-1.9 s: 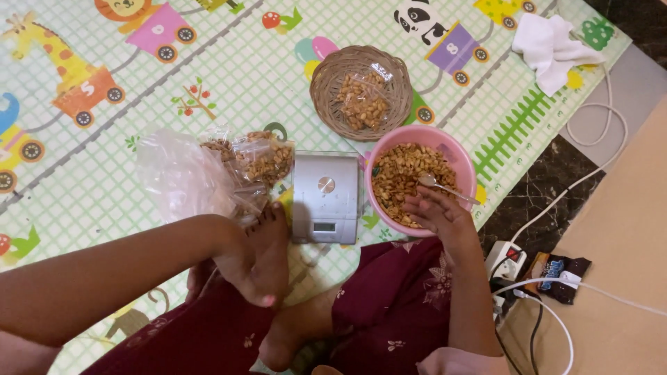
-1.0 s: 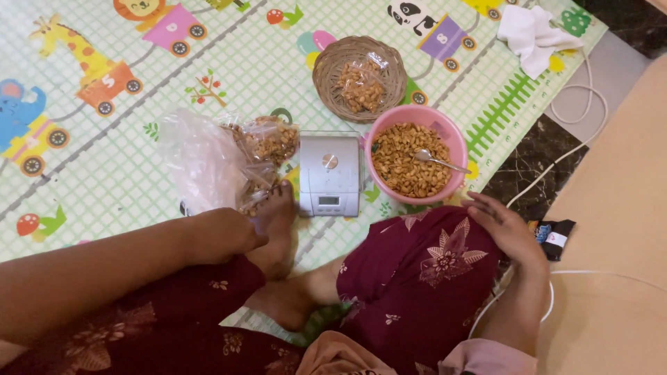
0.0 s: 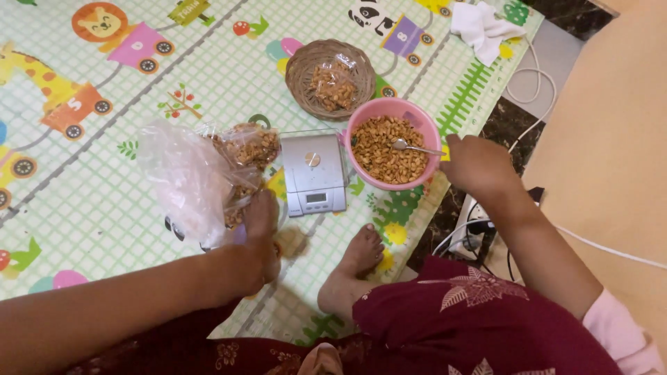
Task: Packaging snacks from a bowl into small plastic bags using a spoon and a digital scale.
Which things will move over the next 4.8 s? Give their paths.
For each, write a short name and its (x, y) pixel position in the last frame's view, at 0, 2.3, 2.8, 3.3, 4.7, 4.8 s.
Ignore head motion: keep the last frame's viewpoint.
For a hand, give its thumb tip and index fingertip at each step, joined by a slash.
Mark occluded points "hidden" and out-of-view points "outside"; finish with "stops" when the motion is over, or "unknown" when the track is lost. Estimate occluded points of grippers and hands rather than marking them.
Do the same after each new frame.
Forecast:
metal spoon: (416, 148) (416, 148) (416, 148) (416, 148) (410, 135) (412, 135)
small clear bag with a few snacks: (290, 243) hidden hidden hidden (317, 156) (321, 151)
right hand: (443, 165)/(455, 148) (432, 103)/(433, 85) (441, 121)/(440, 108) (439, 151)/(427, 131) (421, 157)/(418, 142) (418, 156)/(417, 142)

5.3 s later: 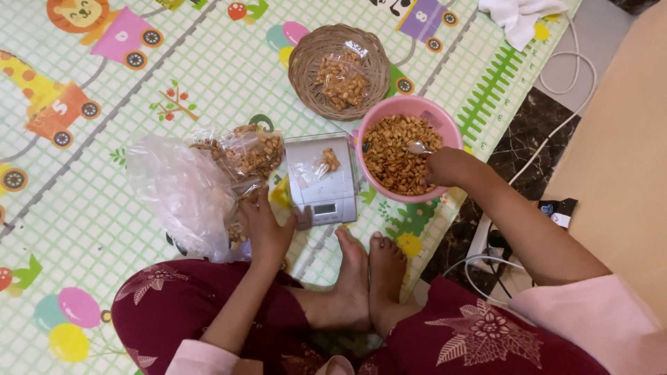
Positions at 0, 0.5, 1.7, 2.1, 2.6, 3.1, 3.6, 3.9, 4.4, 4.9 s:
small clear bag with a few snacks: (319, 166) (319, 166) (319, 166) (319, 166) (319, 166) (319, 166) (326, 179) (344, 215) stops
left hand: (296, 217)/(268, 190) (291, 227)/(263, 205) (296, 201)/(275, 173) (298, 199)/(273, 170) (305, 194)/(285, 152) (304, 196)/(296, 155) (326, 197)/(325, 191) (348, 219)/(345, 217) stops
right hand: (428, 184)/(435, 178) (426, 195)/(432, 191) (430, 173)/(432, 163) (445, 171)/(449, 162) (445, 178)/(451, 161) (446, 175)/(451, 159) (381, 198)/(379, 182) (353, 229)/(352, 217) (356, 230)/(355, 226) (351, 235)/(350, 222)

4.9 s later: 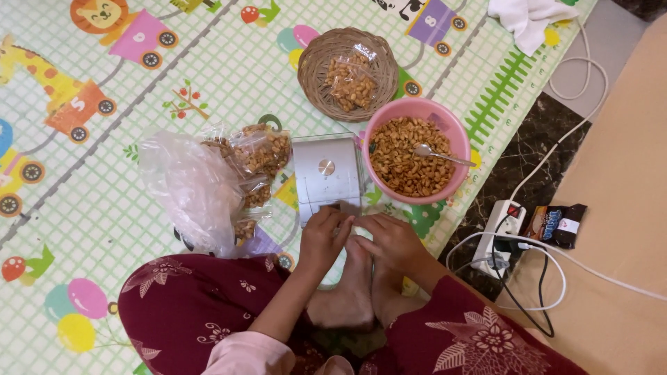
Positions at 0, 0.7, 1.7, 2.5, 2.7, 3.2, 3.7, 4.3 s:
small clear bag with a few snacks: (347, 213) (363, 214) (360, 222) (359, 225) (360, 214) (324, 172) stops
left hand: (353, 218)/(349, 220) (378, 239)/(358, 196) (377, 235)/(351, 199) (373, 232)/(347, 206) (368, 224)/(349, 193) (323, 192)/(291, 166) (319, 200)/(285, 168) (309, 205)/(274, 172)
right hand: (356, 234)/(355, 222) (369, 218)/(372, 207) (370, 225)/(364, 226) (372, 219)/(364, 215) (395, 196)/(390, 188) (446, 181)/(445, 170) (448, 187)/(451, 174) (446, 182)/(457, 170)

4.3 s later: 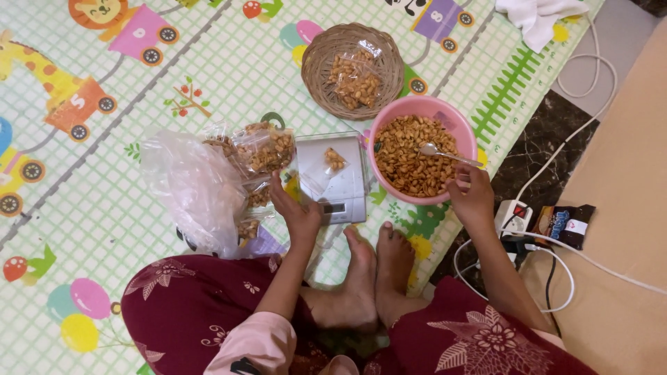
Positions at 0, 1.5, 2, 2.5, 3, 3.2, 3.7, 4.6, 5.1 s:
metal spoon: (447, 155) (450, 157) (448, 149) (436, 154) (415, 158) (413, 161) (406, 167) (433, 150) (433, 149)
left hand: (310, 205)/(275, 172) (324, 202)/(277, 174) stops
right hand: (448, 182)/(459, 170) (469, 151)/(468, 143) (466, 153)/(461, 146) (435, 156)/(432, 152) (423, 158)/(413, 148) (429, 164)/(420, 159) (427, 164)/(423, 165) (452, 158)/(446, 158) (440, 157)/(436, 149)

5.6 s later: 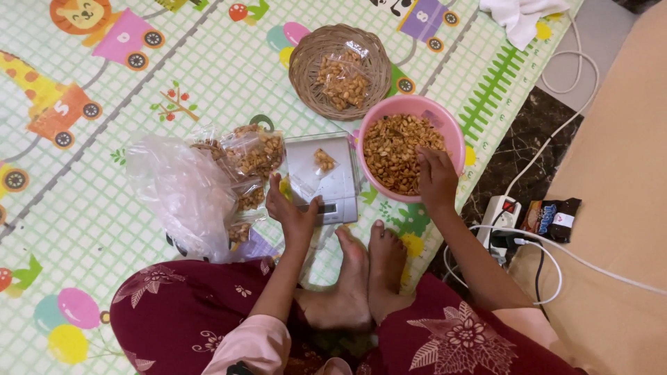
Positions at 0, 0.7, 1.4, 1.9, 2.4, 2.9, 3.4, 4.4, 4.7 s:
metal spoon: (415, 149) (405, 155) (398, 160) (401, 161) (408, 159) (398, 160) (403, 161) (406, 169) (414, 166)
right hand: (423, 157)/(417, 148) (413, 159)/(407, 153) (413, 164)/(407, 164) (425, 160)/(418, 161) (422, 157)/(419, 158) (410, 163)/(407, 161) (428, 161)/(424, 161) (429, 171)/(423, 169) (437, 168)/(430, 166)

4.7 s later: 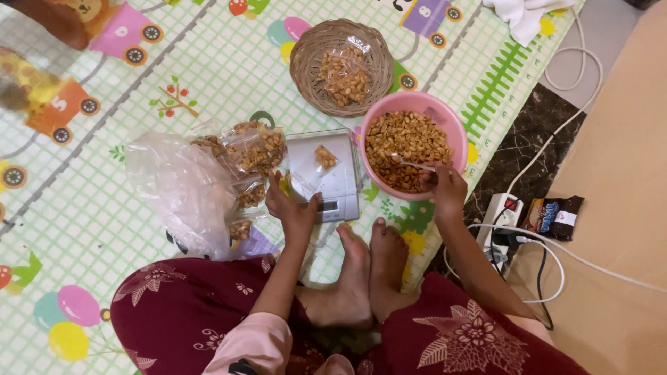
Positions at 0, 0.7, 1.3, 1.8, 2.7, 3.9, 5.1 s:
metal spoon: (415, 164) (417, 165) (383, 175) (364, 184) (431, 165) (431, 149) (424, 162)
small clear bag with a few snacks: (318, 166) (316, 168) (327, 192) (334, 190) (318, 180) stops
left hand: (319, 198)/(272, 172) (320, 195)/(273, 168) (339, 201)/(288, 171) (350, 203)/(311, 170) (326, 203)/(284, 173) (313, 216)/(265, 189) (312, 216)/(265, 184)
right hand: (438, 166)/(431, 164) (443, 167)/(435, 165) (417, 168)/(407, 170) (387, 182)/(379, 181) (444, 166)/(442, 166) (452, 154)/(445, 153) (451, 166)/(440, 162)

